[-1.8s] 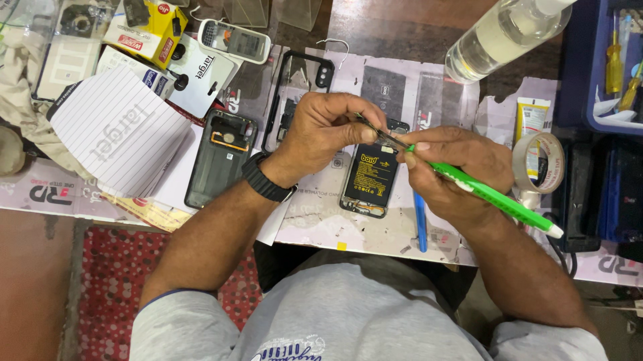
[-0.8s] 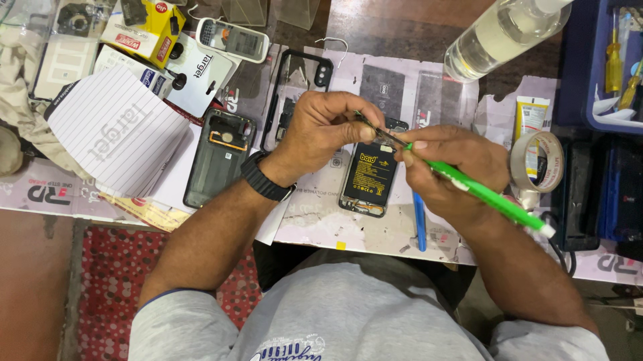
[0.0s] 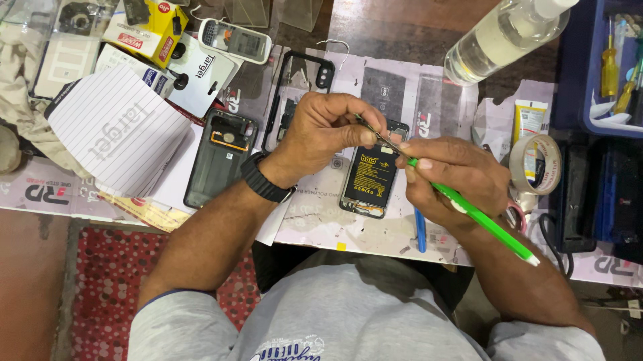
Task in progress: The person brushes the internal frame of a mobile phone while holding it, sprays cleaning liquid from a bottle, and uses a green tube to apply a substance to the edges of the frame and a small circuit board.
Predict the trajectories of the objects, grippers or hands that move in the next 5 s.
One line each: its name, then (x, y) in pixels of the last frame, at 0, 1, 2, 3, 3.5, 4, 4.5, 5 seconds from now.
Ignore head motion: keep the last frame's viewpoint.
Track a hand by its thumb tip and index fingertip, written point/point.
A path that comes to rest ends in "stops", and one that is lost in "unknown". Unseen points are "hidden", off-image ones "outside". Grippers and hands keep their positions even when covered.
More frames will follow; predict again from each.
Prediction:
green-handled precision knife: (460, 201) (472, 183) (457, 205) (455, 202) (451, 200) (454, 199) (456, 202) (468, 208)
right hand: (408, 165)/(425, 161) (409, 153)/(426, 146) (402, 165)/(419, 160) (399, 163)/(416, 160) (398, 162)/(414, 157) (399, 158)/(419, 156) (398, 161)/(414, 156) (405, 166)/(425, 163)

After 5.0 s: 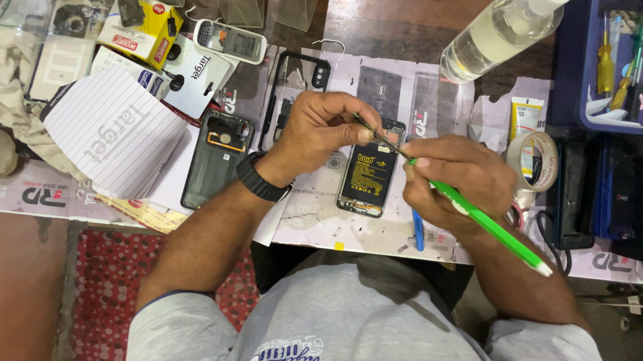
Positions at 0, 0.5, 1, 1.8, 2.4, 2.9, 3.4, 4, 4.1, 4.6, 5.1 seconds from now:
green-handled precision knife: (468, 208) (459, 203) (457, 201) (457, 200) (460, 198) (461, 199) (460, 200) (469, 203) (470, 206) (493, 220) (493, 221)
right hand: (404, 165)/(424, 162) (400, 163)/(421, 162) (398, 161)/(420, 160) (400, 160)/(418, 157) (401, 160)/(417, 157) (401, 160)/(419, 156) (402, 160)/(418, 155) (404, 166)/(419, 158) (404, 167)/(419, 162) (419, 174)/(445, 169) (421, 168)/(449, 169)

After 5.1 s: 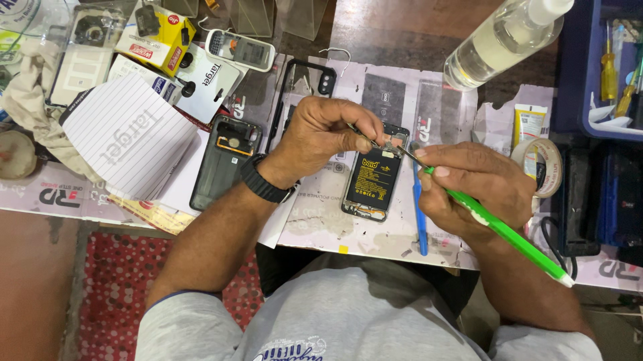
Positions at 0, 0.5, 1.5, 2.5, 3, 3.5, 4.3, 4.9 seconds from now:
green-handled precision knife: (485, 216) (471, 215) (490, 213) (431, 214) stops
small green circuit board: (364, 135) (371, 138) (367, 123) (358, 104) (355, 91) (363, 89) (368, 88) (367, 92)
clear spray bottle: (502, 42) (502, 42) (502, 42) (502, 42) (468, 169) (489, 203) (450, 59) (450, 59)
left hand: (368, 147)/(372, 136) (374, 147)/(379, 138) (369, 130)/(374, 121) (369, 116)/(373, 105) (361, 103)/(364, 94) (370, 104)/(375, 93) (375, 105)/(382, 92) (374, 107)/(380, 95)
right hand: (420, 171)/(447, 170) (409, 174)/(427, 170) (422, 172)/(437, 159) (504, 65)/outside (501, 197)/(564, 73) (517, 213)/(556, 96) (408, 146)/(438, 118) (409, 166)/(421, 149)

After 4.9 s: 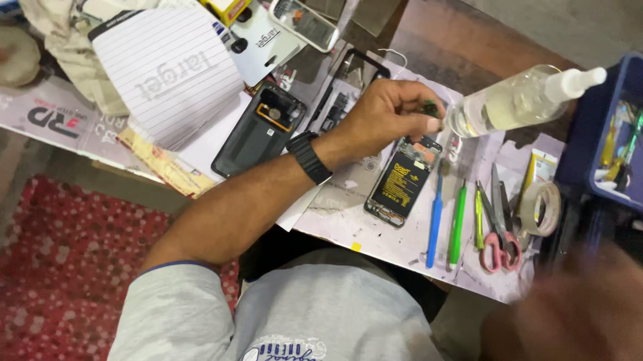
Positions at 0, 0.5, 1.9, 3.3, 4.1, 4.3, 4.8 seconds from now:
small green circuit board: (431, 109) (436, 119) (447, 138) (444, 137) (442, 134) stops
left hand: (434, 123)/(442, 115) (426, 126)/(446, 114) (433, 145)/(446, 123) (427, 143)/(443, 124) (428, 139)/(439, 120) stops
right hand: (464, 180)/(489, 167) (452, 128)/(457, 119) (460, 131)/(470, 131) (454, 135)/(468, 134) stops

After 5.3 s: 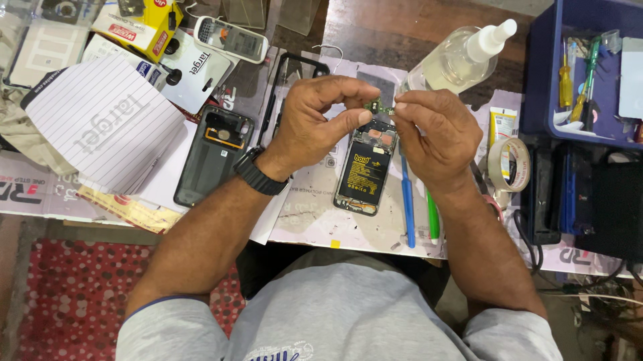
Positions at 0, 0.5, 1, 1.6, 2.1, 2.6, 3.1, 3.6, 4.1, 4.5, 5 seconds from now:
small green circuit board: (380, 107) (381, 108) (382, 109) (382, 109) (383, 110) (383, 114) (376, 119) (375, 119) (375, 120) (379, 121) (380, 124)
left hand: (369, 116)/(373, 95) (360, 99)/(371, 108) (364, 108)/(368, 112) (363, 105)/(368, 114) (365, 107)/(368, 116) (365, 117)/(371, 106) (372, 126)/(374, 110) (372, 123)/(362, 129) (371, 124)/(362, 128) (377, 128)/(380, 114) (377, 129)/(380, 113)
right hand: (392, 109)/(403, 108) (395, 121)/(403, 110) (390, 126)/(403, 104) (397, 121)/(400, 109) (394, 122)/(398, 106) (393, 125)/(398, 118) (389, 129)/(395, 120) (389, 132)/(389, 127) (391, 131)/(389, 129) (388, 133)/(396, 127) (390, 130)/(396, 124)

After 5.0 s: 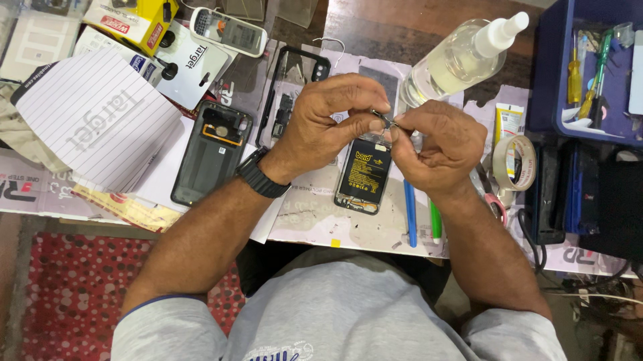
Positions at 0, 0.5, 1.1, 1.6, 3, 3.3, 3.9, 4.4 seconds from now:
small green circuit board: (385, 119) (386, 116) (381, 113) (380, 112) (379, 113) (380, 111) (380, 109) (377, 106)
left hand: (382, 125)/(386, 108) (384, 125)/(385, 114) (378, 120)/(375, 119) (376, 116)/(375, 119) (378, 120)/(376, 116) (375, 116)/(379, 98) (372, 108)/(378, 92) (375, 116)/(383, 93)
right hand: (396, 126)/(402, 120) (397, 123)/(400, 120) (395, 126)/(394, 124) (390, 131)/(390, 125) (394, 123)/(389, 123) (397, 121)/(389, 121) (389, 126)/(389, 122) (377, 123)/(386, 118)

